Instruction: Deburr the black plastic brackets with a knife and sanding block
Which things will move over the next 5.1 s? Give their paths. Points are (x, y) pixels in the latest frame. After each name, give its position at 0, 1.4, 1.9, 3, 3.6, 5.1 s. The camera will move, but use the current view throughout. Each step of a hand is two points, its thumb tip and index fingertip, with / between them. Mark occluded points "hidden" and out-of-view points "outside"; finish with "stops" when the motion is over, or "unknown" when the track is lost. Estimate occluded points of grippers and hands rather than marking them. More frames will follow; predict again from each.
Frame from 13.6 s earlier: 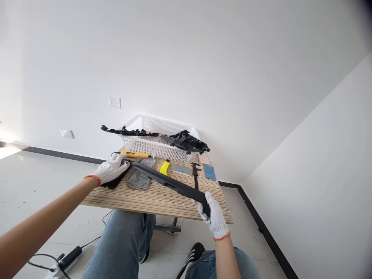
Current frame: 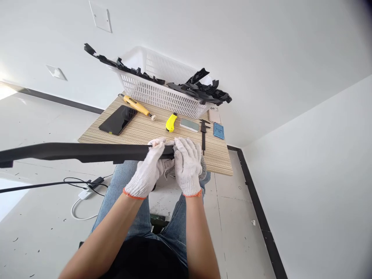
long black plastic bracket: (87, 153) (144, 150) (167, 160) (157, 156) (144, 161) (152, 154)
gray cloth: (198, 164) (203, 174) (225, 183) (181, 158) (200, 156) (196, 152)
right hand: (178, 153)/(176, 140) (178, 168)/(184, 153) (196, 173)/(189, 155) (150, 163)/(152, 148) (208, 154)/(203, 158) (186, 156)/(206, 142)

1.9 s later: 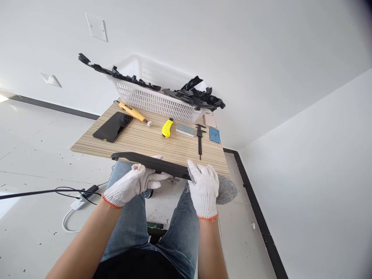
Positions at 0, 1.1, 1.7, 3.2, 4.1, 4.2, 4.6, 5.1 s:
long black plastic bracket: (164, 167) (153, 163) (140, 170) (148, 162) stops
gray cloth: (222, 188) (178, 165) (196, 162) (193, 158) (190, 159) (190, 161) (190, 163) (191, 165)
left hand: (154, 156)/(163, 155) (142, 160)/(142, 163) (141, 165)/(143, 162) (140, 157)/(142, 159) stops
right hand: (193, 179)/(186, 161) (146, 171)/(148, 155) (205, 159)/(200, 163) (182, 162)/(202, 148) (183, 164)/(194, 155) (186, 164)/(194, 156) (184, 163)/(194, 156) (188, 163)/(196, 157)

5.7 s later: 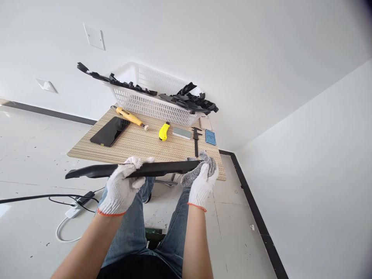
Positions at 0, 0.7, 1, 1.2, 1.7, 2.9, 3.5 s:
long black plastic bracket: (144, 169) (149, 166) (160, 169) (150, 167) (147, 167) (155, 163) (163, 166)
gray cloth: (198, 168) (213, 157) (170, 157) (206, 153) (176, 160) (189, 163) (156, 164)
left hand: (138, 165)/(139, 168) (137, 163)/(138, 162) (147, 170)/(145, 170) (137, 165)/(135, 165) (142, 163)/(144, 158) (131, 156)/(140, 156) (131, 159)/(137, 159)
right hand: (206, 163)/(214, 162) (199, 170)/(206, 156) (142, 184)/(145, 163) (189, 162)/(193, 150) (174, 169)/(171, 154) (184, 164)/(185, 158) (137, 170)/(139, 161)

